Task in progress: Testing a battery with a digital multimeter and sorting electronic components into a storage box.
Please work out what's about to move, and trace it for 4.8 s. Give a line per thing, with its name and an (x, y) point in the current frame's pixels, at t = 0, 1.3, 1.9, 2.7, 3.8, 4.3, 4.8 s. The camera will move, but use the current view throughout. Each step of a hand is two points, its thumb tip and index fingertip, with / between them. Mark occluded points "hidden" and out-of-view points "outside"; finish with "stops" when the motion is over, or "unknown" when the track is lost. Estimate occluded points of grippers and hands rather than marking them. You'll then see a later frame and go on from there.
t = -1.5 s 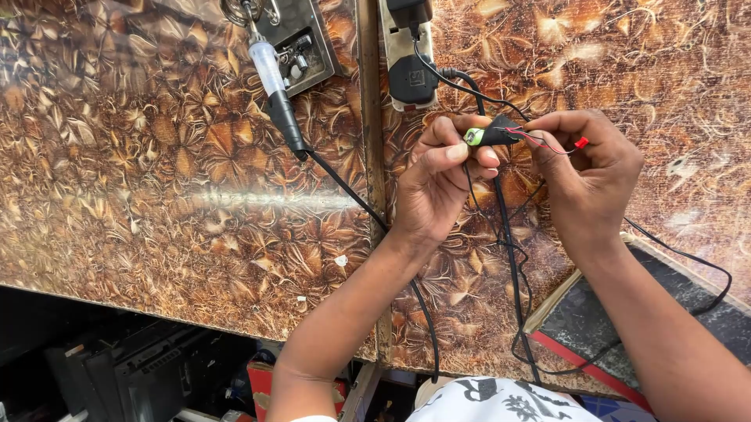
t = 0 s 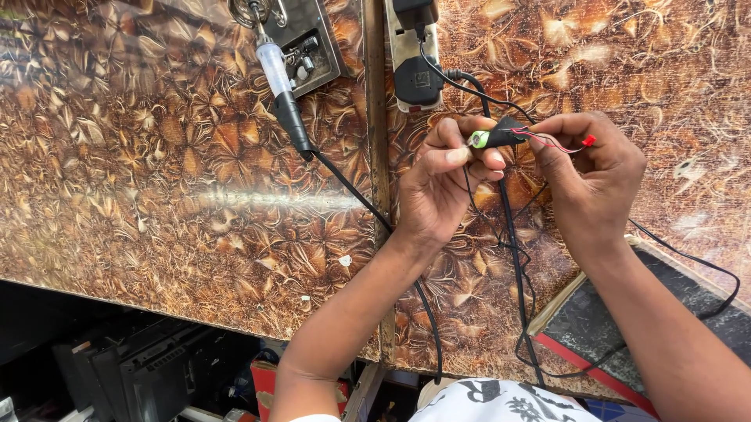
green battery with black tape and wire lead: (495, 137) (496, 139) (497, 140) (498, 141) (518, 136) (509, 159) (507, 167)
thin black charger cable: (709, 314) (708, 314) (708, 314) (708, 314) (708, 318) (706, 323) (697, 335)
left hand: (461, 157)/(458, 158) (467, 158)/(459, 159) (468, 159)/(464, 163) (471, 155)/(467, 161) (487, 164)/(485, 167) (480, 167)/(485, 170) (451, 146)/(471, 147)
right hand: (536, 134)/(538, 134) (535, 133)/(537, 133) (535, 132)/(537, 132) (536, 132)/(538, 134) (601, 180)/(606, 177) (601, 175)/(600, 171) (593, 155)/(575, 123)

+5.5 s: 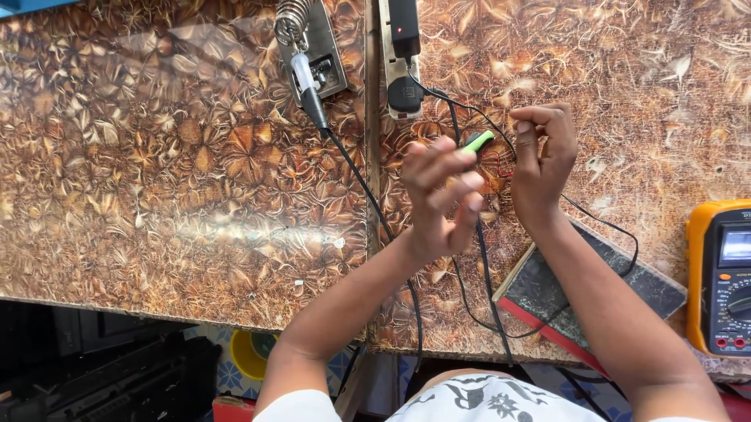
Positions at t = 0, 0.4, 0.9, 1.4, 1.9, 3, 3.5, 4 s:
green battery with black tape and wire lead: (476, 143) (476, 143) (520, 114) (562, 128) outside outside outside hidden
left hand: (478, 199)/(483, 180) (504, 234)/(517, 223) (495, 212)/(506, 208) (498, 199)/(510, 197) (560, 246)/(562, 242) outside/(750, 412) (620, 359)/(607, 354) outside
right hand: (530, 119)/(512, 117) (506, 148)/(482, 138) (511, 124)/(514, 109) (545, 120)/(531, 128) outside/(709, 330) outside outside outside

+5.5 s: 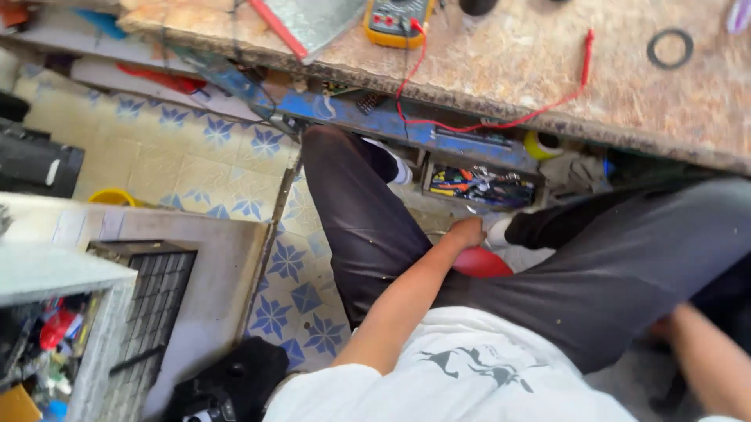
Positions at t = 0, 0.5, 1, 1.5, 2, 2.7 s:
green battery with black tape and wire lead: hidden hidden hidden (544, 207) (550, 193) (564, 195)
left hand: (485, 235)/(478, 231) (505, 231)/(498, 228) (498, 228)/(491, 223) (478, 203)/(482, 179) (476, 198)/(482, 184) (477, 235)/(477, 221)

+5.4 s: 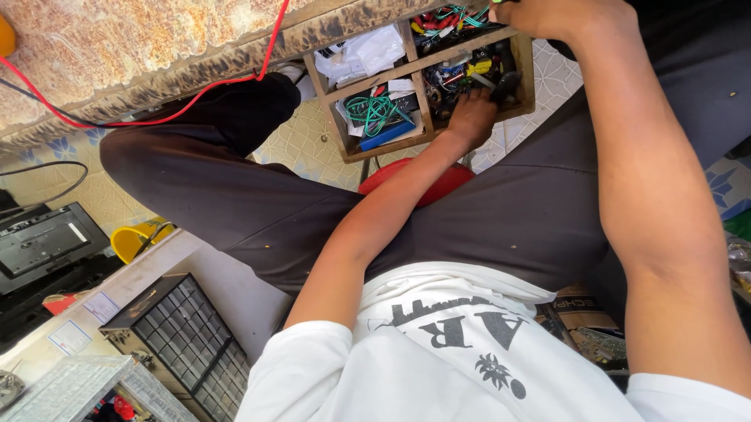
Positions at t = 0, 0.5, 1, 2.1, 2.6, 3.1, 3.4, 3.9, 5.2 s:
green battery with black tape and wire lead: hidden hidden (501, 3) (397, 83) outside outside outside outside outside
left hand: (479, 120)/(491, 113) (462, 95)/(469, 68) (471, 83)/(469, 77) (204, 2)/outside outside outside outside outside outside

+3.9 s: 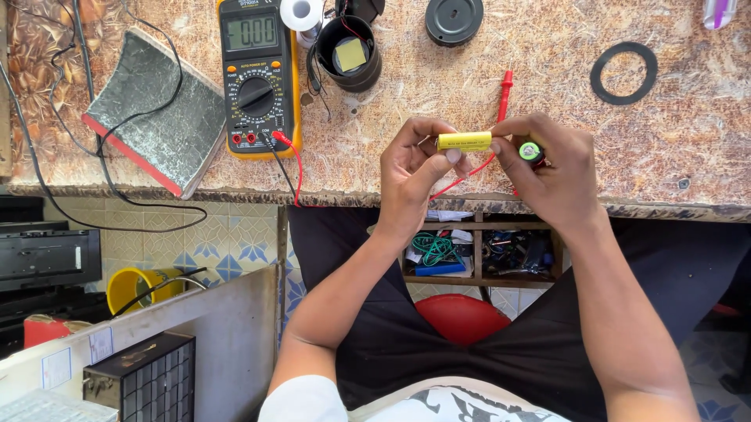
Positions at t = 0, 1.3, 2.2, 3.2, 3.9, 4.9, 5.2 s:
yellow battery pack: (465, 142) (467, 133) (465, 133) (464, 134) (462, 133) (445, 123) (446, 122)
left hand: (456, 155)/(453, 135) (455, 144)/(455, 122) (455, 146)/(454, 128) (454, 145)/(451, 128) (456, 148)/(453, 124) (427, 129)/(441, 119) (427, 129)/(442, 120)

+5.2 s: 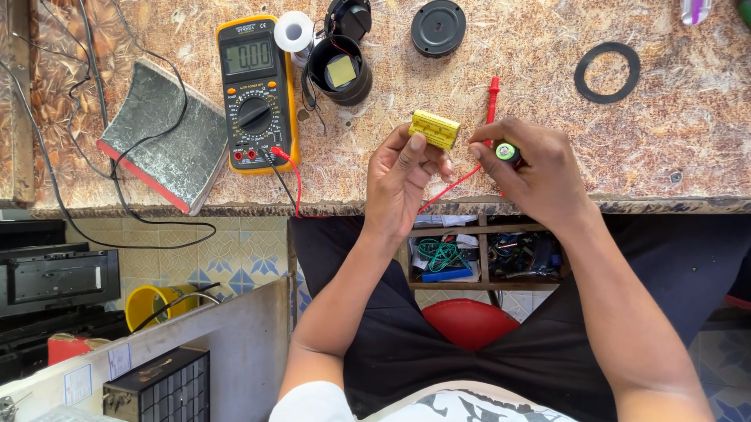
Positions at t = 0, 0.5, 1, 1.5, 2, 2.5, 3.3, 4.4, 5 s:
green battery with black tape and wire lead: (506, 152) (513, 146) (517, 131) (513, 137) (511, 130) (522, 105) stops
yellow battery pack: (434, 129) (436, 130) (436, 131) (436, 131) (438, 132) (443, 134) (447, 135) (446, 136) (449, 141)
left hand: (416, 137)/(431, 127) (418, 137)/(430, 127) (418, 139)/(431, 129) (419, 140)/(432, 128) (420, 142)/(432, 129) (429, 146)/(432, 134) (434, 149)/(439, 126) (438, 150)/(442, 126) (439, 152)/(446, 133)
right hand: (477, 147)/(468, 141) (479, 145)/(472, 132) (519, 145)/(494, 86) (490, 138)/(486, 115) (482, 129)/(481, 106) (505, 107)/(506, 85) (518, 113)/(504, 97) (507, 102)/(508, 93) (506, 102)/(506, 91)

